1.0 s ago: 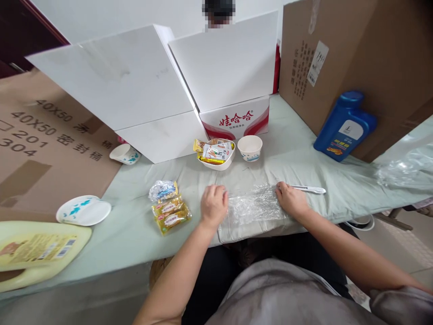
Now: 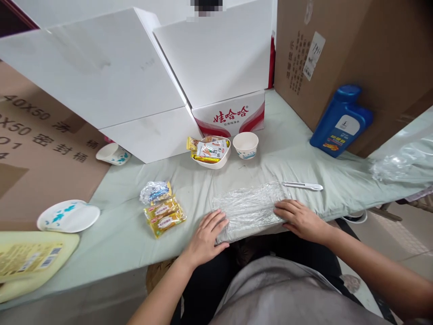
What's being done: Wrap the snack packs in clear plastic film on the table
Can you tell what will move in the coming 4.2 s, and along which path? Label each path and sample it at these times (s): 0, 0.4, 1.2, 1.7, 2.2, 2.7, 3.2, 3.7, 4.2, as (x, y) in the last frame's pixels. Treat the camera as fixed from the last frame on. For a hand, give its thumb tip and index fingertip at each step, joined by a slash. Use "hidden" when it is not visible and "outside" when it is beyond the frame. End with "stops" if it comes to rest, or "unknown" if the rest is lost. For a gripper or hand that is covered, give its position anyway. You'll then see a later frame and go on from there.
clear plastic film: (249, 209) (252, 205) (250, 206) (258, 212) (258, 205) (257, 201) stops
left hand: (226, 240)/(229, 221) (219, 218)/(221, 218) (229, 203)/(226, 194) (250, 218)/(247, 204) (261, 243)/(265, 225) (257, 238)/(260, 214) (253, 229)/(256, 216) (253, 205)/(252, 202) (253, 206)/(254, 201)
right hand: (283, 224)/(274, 213) (290, 206)/(285, 207) (271, 204)/(270, 193) (293, 222)/(282, 214) (270, 213)/(266, 217) (250, 189)/(249, 185) (248, 186)/(249, 183) (258, 177)/(259, 175) (265, 217)/(261, 217)

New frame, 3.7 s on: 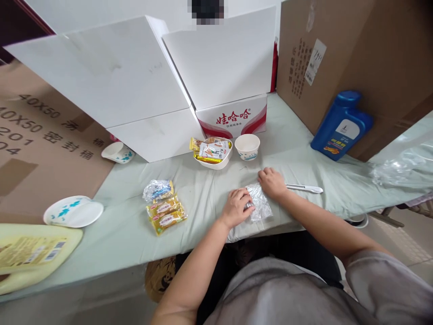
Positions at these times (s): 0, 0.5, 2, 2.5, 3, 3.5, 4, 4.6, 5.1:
clear plastic film: (258, 203) (256, 200) (246, 196) (250, 150) (249, 148) stops
yellow snack packs: (166, 213) (166, 213) (166, 213) (166, 213) (166, 213) (166, 213) (170, 220) (235, 191) (237, 198)
clear plastic film: (167, 215) (167, 215) (167, 215) (167, 215) (167, 215) (167, 215) (172, 221) (236, 191) (238, 198)
left hand: (253, 207)/(252, 203) (253, 207)/(255, 202) (248, 199)/(248, 191) (245, 200)/(243, 188) (245, 200)/(243, 188) (200, 196)/(199, 188) (173, 223)/(157, 215) (239, 202)/(235, 191) (229, 206)/(227, 196)
right hand: (259, 179)/(260, 177) (265, 218)/(261, 219) (251, 196)/(244, 191) (253, 156)/(246, 155) unknown

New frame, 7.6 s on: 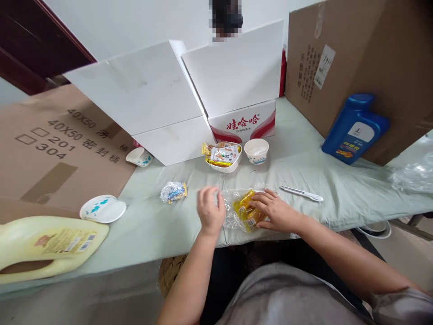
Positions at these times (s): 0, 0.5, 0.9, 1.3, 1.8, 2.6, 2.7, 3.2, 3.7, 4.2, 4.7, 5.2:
yellow snack packs: (248, 209) (257, 208) (259, 210) (239, 197) (214, 181) (224, 154) stops
clear plastic film: (235, 210) (248, 212) (248, 219) (248, 213) (244, 210) (244, 212) (243, 209) (244, 219) (245, 218) (240, 220) stops
left hand: (222, 193)/(221, 188) (259, 218)/(254, 199) (261, 225)/(260, 207) (240, 203)/(237, 189) (218, 181)/(213, 174) (242, 180)/(246, 174) (255, 209)/(259, 204) (244, 214)/(246, 210) (228, 205)/(221, 194) (239, 195)/(237, 194) (232, 197)/(231, 191) (235, 196)/(228, 191)
right hand: (256, 224)/(248, 205) (272, 219)/(270, 221) (270, 222)/(269, 222) (270, 220)/(269, 221) (271, 220)/(270, 222) (271, 220)/(269, 221) (270, 220)/(269, 222) (255, 213)/(252, 213) (252, 204)/(254, 187) (245, 202)/(246, 199) (244, 206)/(245, 193) (242, 205)/(246, 188)

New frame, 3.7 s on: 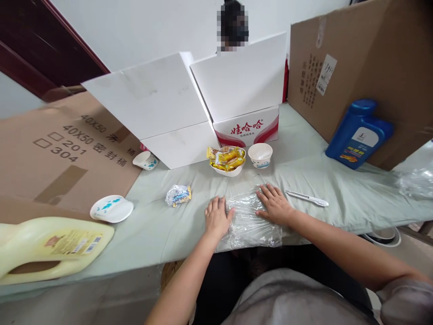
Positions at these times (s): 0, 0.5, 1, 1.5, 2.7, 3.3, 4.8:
clear plastic film: (249, 222) (244, 225) (244, 224) (242, 223) (248, 205) (247, 209) (255, 211)
left hand: (231, 208)/(224, 197) (243, 199)/(240, 197) (236, 201)/(234, 195) (239, 199)/(231, 195) (217, 194)/(216, 191) (222, 235)/(227, 236) (215, 216)/(216, 219)
right hand: (256, 208)/(257, 191) (248, 206)/(250, 203) (247, 210)/(249, 197) (246, 209)/(250, 192) (254, 192)/(264, 176) (257, 191)/(265, 176) (280, 207)/(284, 208)

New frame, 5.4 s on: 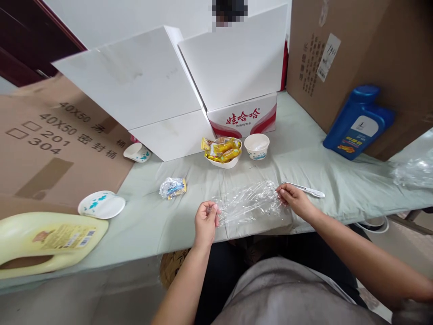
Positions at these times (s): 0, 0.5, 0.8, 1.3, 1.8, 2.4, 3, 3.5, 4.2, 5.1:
clear plastic film: (249, 204) (246, 212) (244, 210) (244, 201) (239, 199) (243, 194) (244, 192) (244, 194) (243, 195) (236, 197)
left hand: (218, 203)/(214, 206) (211, 205)/(208, 207) (210, 206)/(208, 209) (214, 204)/(209, 206) (211, 205)/(204, 204) (214, 193)/(212, 191) (217, 195)/(212, 191) (214, 195)/(209, 192) (211, 199)/(216, 195) (213, 199)/(209, 186)
right hand: (278, 189)/(277, 192) (269, 211)/(267, 211) (271, 233)/(262, 217) (267, 194)/(266, 197) (267, 187)/(266, 192) (268, 181)/(267, 181) (263, 179)/(267, 172) (270, 176)/(268, 174) (271, 181)/(268, 177) (253, 188)/(250, 184)

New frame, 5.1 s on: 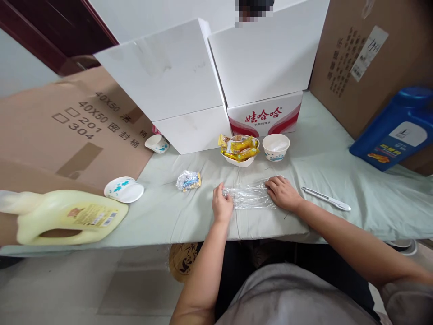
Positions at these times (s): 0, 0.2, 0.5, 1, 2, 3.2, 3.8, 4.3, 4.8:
clear plastic film: (250, 196) (251, 194) (251, 194) (245, 196) (252, 196) (254, 195) (259, 195) (260, 199) (257, 194)
left hand: (226, 195)/(224, 182) (227, 196)/(224, 182) (227, 197)/(223, 181) (228, 196)/(224, 180) (228, 198)/(234, 191) (230, 197)/(233, 189) (225, 198)/(225, 193) (229, 212)/(234, 213) (225, 192)/(225, 189)
right hand: (268, 190)/(265, 184) (269, 189)/(266, 179) (270, 188)/(268, 177) (249, 193)/(244, 190) (251, 174)/(248, 177) (256, 199)/(250, 188) (289, 199)/(283, 188) (292, 209)/(288, 210) (285, 191)/(286, 191)

